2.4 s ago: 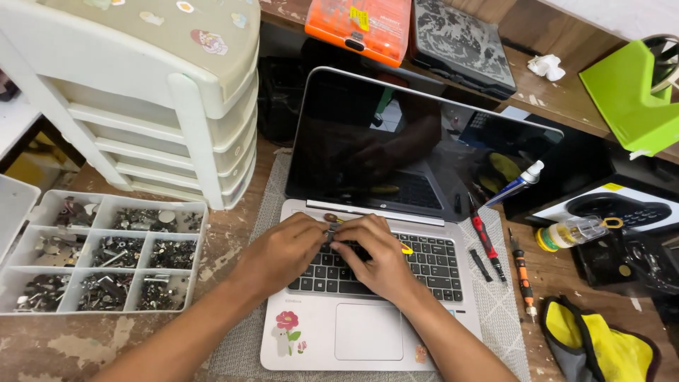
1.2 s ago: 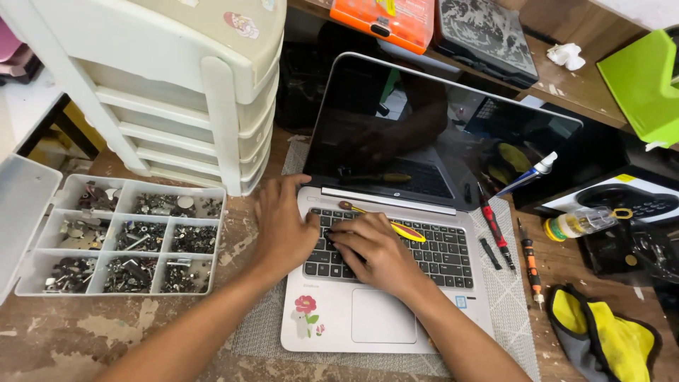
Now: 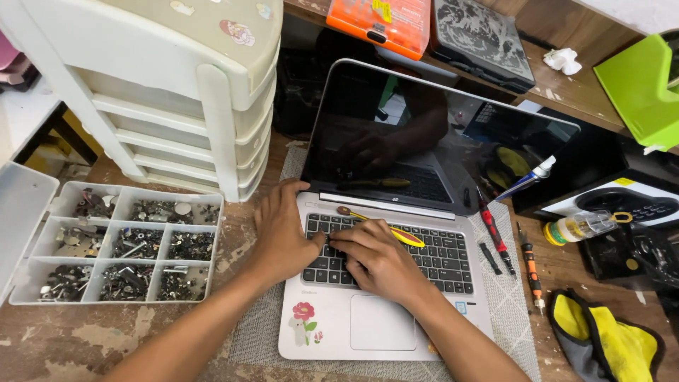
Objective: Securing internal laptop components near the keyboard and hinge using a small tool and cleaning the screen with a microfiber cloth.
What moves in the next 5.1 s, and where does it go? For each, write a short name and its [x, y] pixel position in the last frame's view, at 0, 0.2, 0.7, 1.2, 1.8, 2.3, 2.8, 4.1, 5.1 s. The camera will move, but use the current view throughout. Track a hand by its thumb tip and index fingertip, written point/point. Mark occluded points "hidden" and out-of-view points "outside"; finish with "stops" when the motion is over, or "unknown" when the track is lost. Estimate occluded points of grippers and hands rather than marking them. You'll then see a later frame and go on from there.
small yellow-handled brush: [383, 227] [383, 227] [383, 227] [383, 227] [383, 227] [383, 227] [375, 226] [359, 241] [358, 239]
black laptop keycap: [327, 243] [326, 243] [326, 242] [326, 242] hidden hidden [341, 242] stops
left hand: [320, 238]/[309, 188] [320, 240]/[308, 187] [320, 239]/[311, 186] [320, 239]/[313, 187] [321, 239]/[316, 194] [322, 237]/[318, 196] [330, 241]/[319, 199] [306, 212]/[321, 208] [313, 214]/[326, 215]
right hand: [347, 251]/[332, 250] [347, 251]/[332, 248] [348, 250]/[332, 248] [352, 250]/[332, 248] [354, 253]/[331, 247] [352, 252]/[333, 246] [367, 225]/[364, 223] [351, 239]/[364, 248] [352, 239]/[361, 248]

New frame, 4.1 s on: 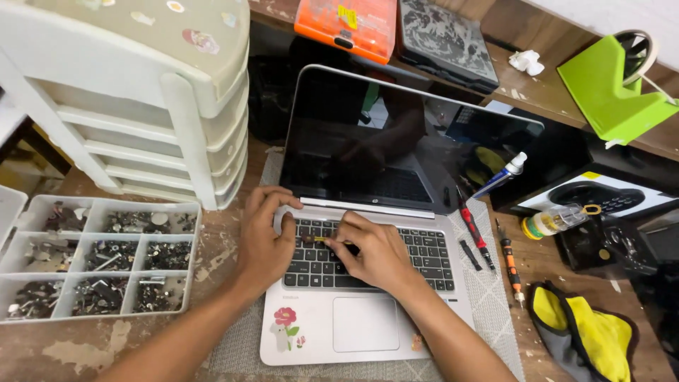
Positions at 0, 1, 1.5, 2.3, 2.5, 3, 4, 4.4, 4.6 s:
small yellow-handled brush: [337, 243] [337, 241] [365, 220] [364, 222] [365, 223] [364, 236] [339, 252] [348, 249] [342, 250]
black laptop keycap: [324, 246] [324, 246] [324, 246] hidden hidden hidden [299, 210] stops
left hand: [285, 216]/[299, 211] [291, 218]/[304, 218] [324, 255]/[324, 231] [328, 250]/[325, 245] [325, 251]/[322, 248] [325, 231]/[331, 223] [292, 204]/[295, 197] [287, 204]/[297, 199] [290, 206]/[300, 202]
right hand: [331, 241]/[343, 249] [331, 242]/[341, 250] [354, 216]/[363, 220] [354, 219]/[359, 222] [353, 219]/[359, 223] [352, 234]/[360, 239] [336, 249]/[349, 257] [345, 248]/[361, 256] [341, 250]/[359, 257]

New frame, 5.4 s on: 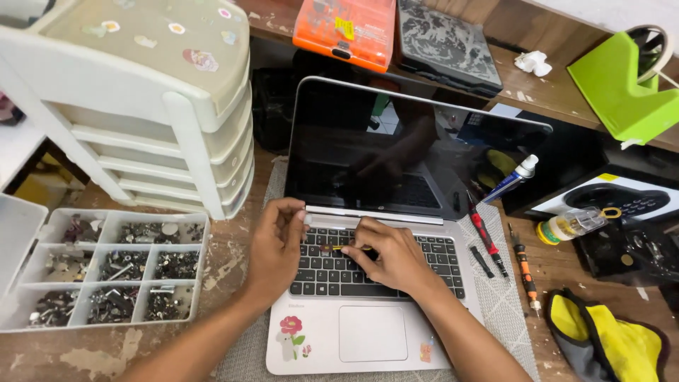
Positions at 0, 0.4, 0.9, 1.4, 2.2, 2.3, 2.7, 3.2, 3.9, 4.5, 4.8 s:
small yellow-handled brush: [349, 248] [347, 252] [353, 240] [359, 235] [345, 240] [344, 240] [345, 238] [344, 238] [341, 253] [345, 243] [364, 224]
black laptop keycap: [308, 219] [310, 219] [312, 221] [329, 227] [328, 229] [326, 229] [325, 227] [329, 233] [310, 210] [311, 216] [322, 221]
left hand: [297, 215]/[303, 208] [303, 218]/[305, 211] [302, 219]/[309, 210] [327, 234]/[333, 214] [331, 234]/[330, 221] [332, 234]/[330, 221] [329, 234]/[323, 203] [335, 242]/[332, 213] [314, 219]/[307, 202] [314, 222]/[310, 203] [323, 230]/[320, 207]
right hand: [346, 249]/[361, 255] [345, 252]/[360, 258] [348, 239]/[357, 249] [350, 228]/[361, 243] [347, 238]/[360, 256] [347, 238]/[361, 256] [344, 234]/[355, 252] [345, 237]/[356, 255] [341, 254]/[352, 260] [345, 246]/[357, 256] [360, 224]/[365, 235]

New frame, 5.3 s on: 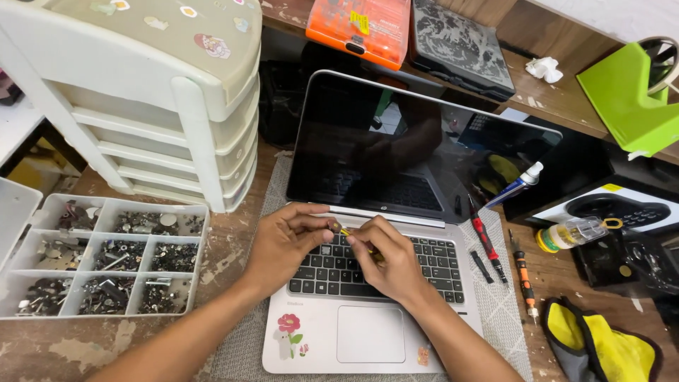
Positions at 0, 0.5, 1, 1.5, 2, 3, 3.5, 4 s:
small yellow-handled brush: [359, 241] [358, 244] [368, 230] [366, 228] [369, 233] stops
black laptop keycap: [332, 228] [331, 232] [330, 223] [334, 237] [326, 248] stops
left hand: [334, 236]/[330, 209] [337, 241]/[328, 202] [333, 235]/[323, 193] [332, 241]/[339, 215] [316, 239]/[333, 203] [299, 233]/[316, 216] stops
right hand: [349, 237]/[347, 242] [349, 238]/[347, 246] [361, 224]/[360, 230] [342, 246]/[337, 235] [337, 250]/[334, 242] [332, 266]/[322, 253] [335, 269]/[323, 255] [345, 272]/[323, 256]

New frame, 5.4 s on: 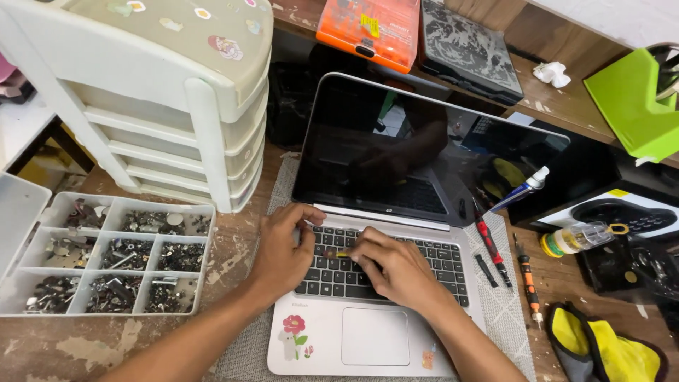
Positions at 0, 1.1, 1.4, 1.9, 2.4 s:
small yellow-handled brush: [354, 255] [356, 255] [375, 233] stops
left hand: [305, 233]/[325, 223] [306, 231]/[326, 223] [322, 242]/[327, 220] [332, 252]/[332, 216] [330, 253]/[334, 215]
right hand: [358, 257]/[356, 264] [359, 255]/[355, 263] [371, 237]/[361, 237] [370, 232]/[360, 229] [369, 234]/[358, 232]

